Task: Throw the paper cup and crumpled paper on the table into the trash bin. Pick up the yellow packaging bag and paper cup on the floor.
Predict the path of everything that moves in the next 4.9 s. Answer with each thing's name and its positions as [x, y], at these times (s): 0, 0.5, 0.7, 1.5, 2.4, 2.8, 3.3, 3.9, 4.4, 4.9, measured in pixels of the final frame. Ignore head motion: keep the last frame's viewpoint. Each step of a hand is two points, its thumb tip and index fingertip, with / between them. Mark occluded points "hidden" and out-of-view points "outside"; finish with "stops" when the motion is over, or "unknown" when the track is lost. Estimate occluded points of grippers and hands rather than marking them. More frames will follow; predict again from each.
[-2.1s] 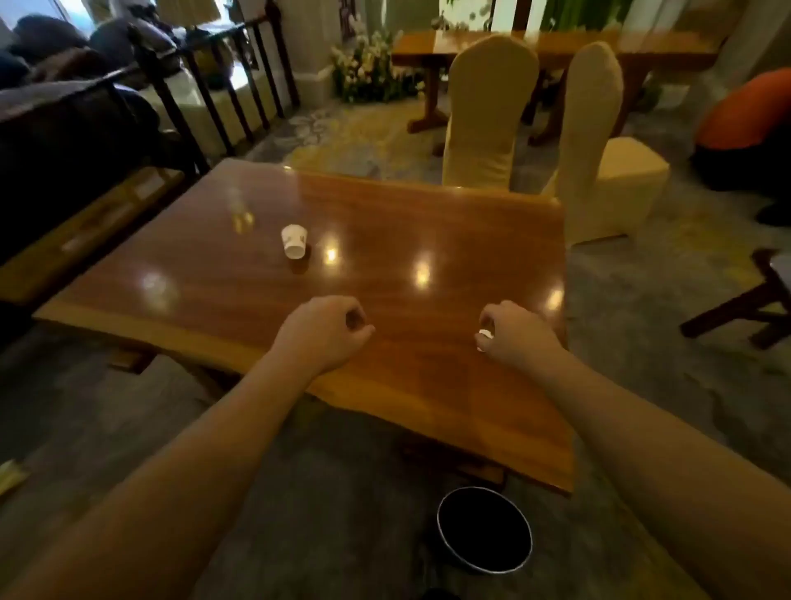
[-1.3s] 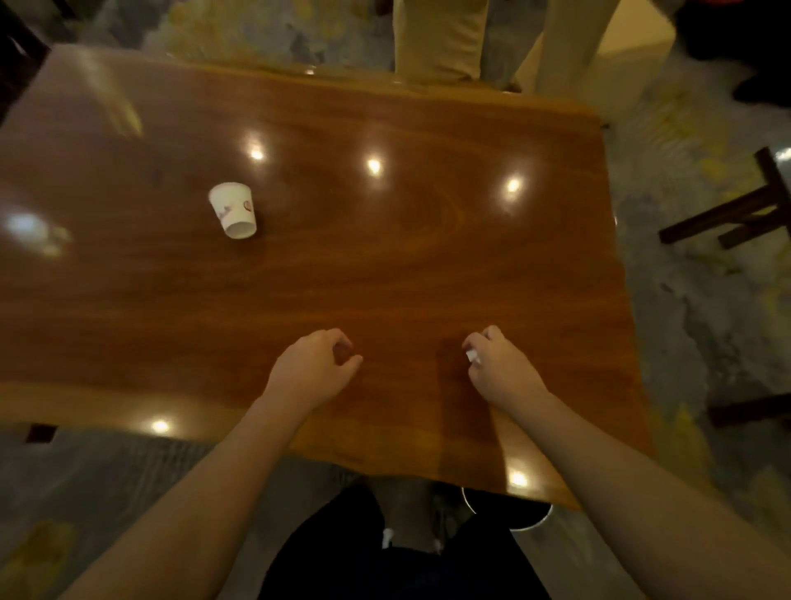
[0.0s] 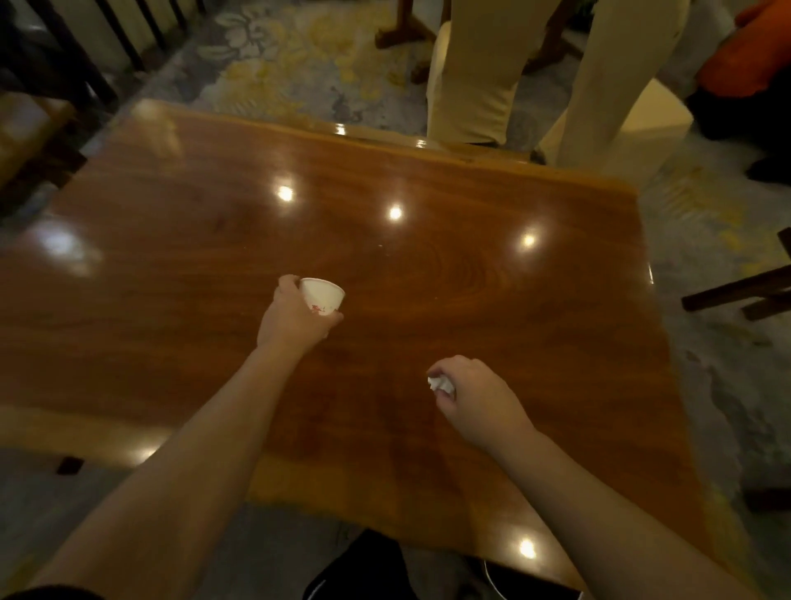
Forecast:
white paper cup with red print: [321, 298] [385, 519] outside outside [521, 563] [521, 563] hidden hidden hidden hidden
crumpled white paper: [440, 385] [575, 588] outside outside outside hidden hidden hidden hidden hidden
left hand: [342, 317]/[297, 280] [456, 587]/[363, 518] outside outside [543, 596]/[518, 591] outside outside outside outside outside
right hand: [437, 385]/[426, 365] [567, 589]/[546, 565] outside outside outside/[578, 588] outside outside outside outside outside

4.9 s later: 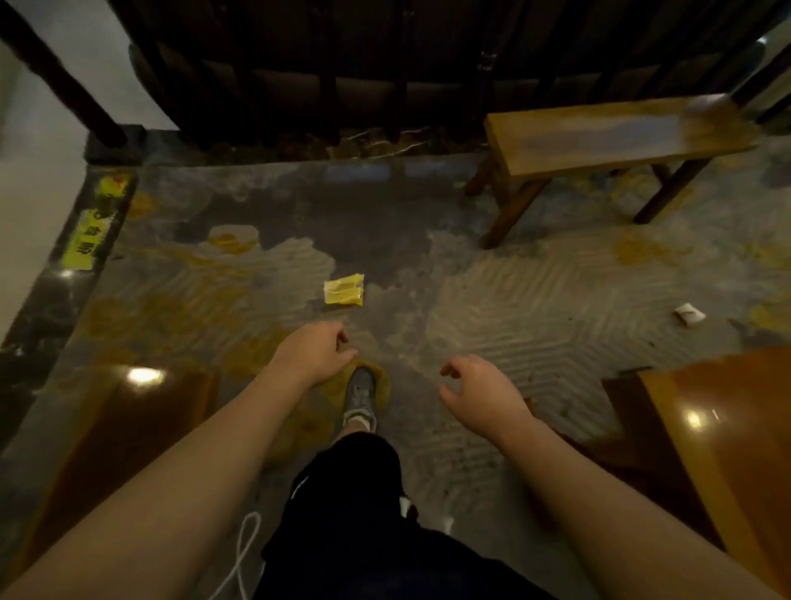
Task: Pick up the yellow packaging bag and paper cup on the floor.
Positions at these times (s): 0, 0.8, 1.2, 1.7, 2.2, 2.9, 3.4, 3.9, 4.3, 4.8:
yellow packaging bag: [345, 291] [350, 287] [346, 292] [410, 257] [539, 169] [775, 190] [748, 229] [665, 270] [664, 265] outside
white paper cup with red print: [688, 314] [688, 314] [688, 314] [688, 314] [688, 314] [688, 314] [688, 314] [692, 314] [749, 289] outside
left hand: [358, 350]/[347, 343] [357, 295]/[348, 284] [351, 298]/[350, 292] [414, 249]/[411, 251] [556, 160]/[552, 156] outside [768, 211]/[764, 212] [682, 258]/[680, 259] [683, 254]/[683, 254] outside
right hand: [438, 384]/[443, 372] [403, 300]/[405, 300] [416, 319]/[417, 320] [465, 261]/[467, 262] [614, 205]/[616, 208] outside [768, 259]/[767, 266] [692, 306]/[691, 305] [693, 307]/[692, 309] outside

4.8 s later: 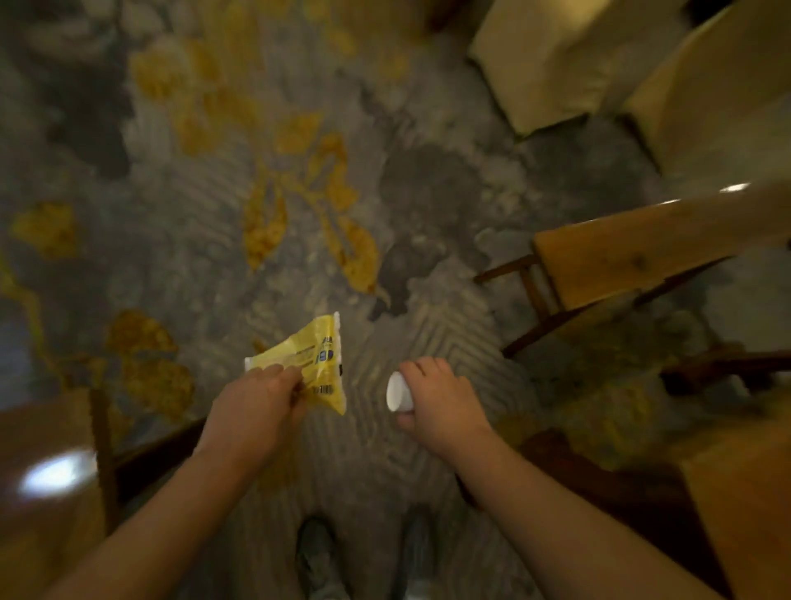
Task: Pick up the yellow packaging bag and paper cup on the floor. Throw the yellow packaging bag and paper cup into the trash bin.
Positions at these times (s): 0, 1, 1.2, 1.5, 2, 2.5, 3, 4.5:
yellow packaging bag: [307, 362] hidden hidden hidden outside outside outside outside
white paper cup with red print: [402, 392] hidden hidden hidden outside outside outside outside

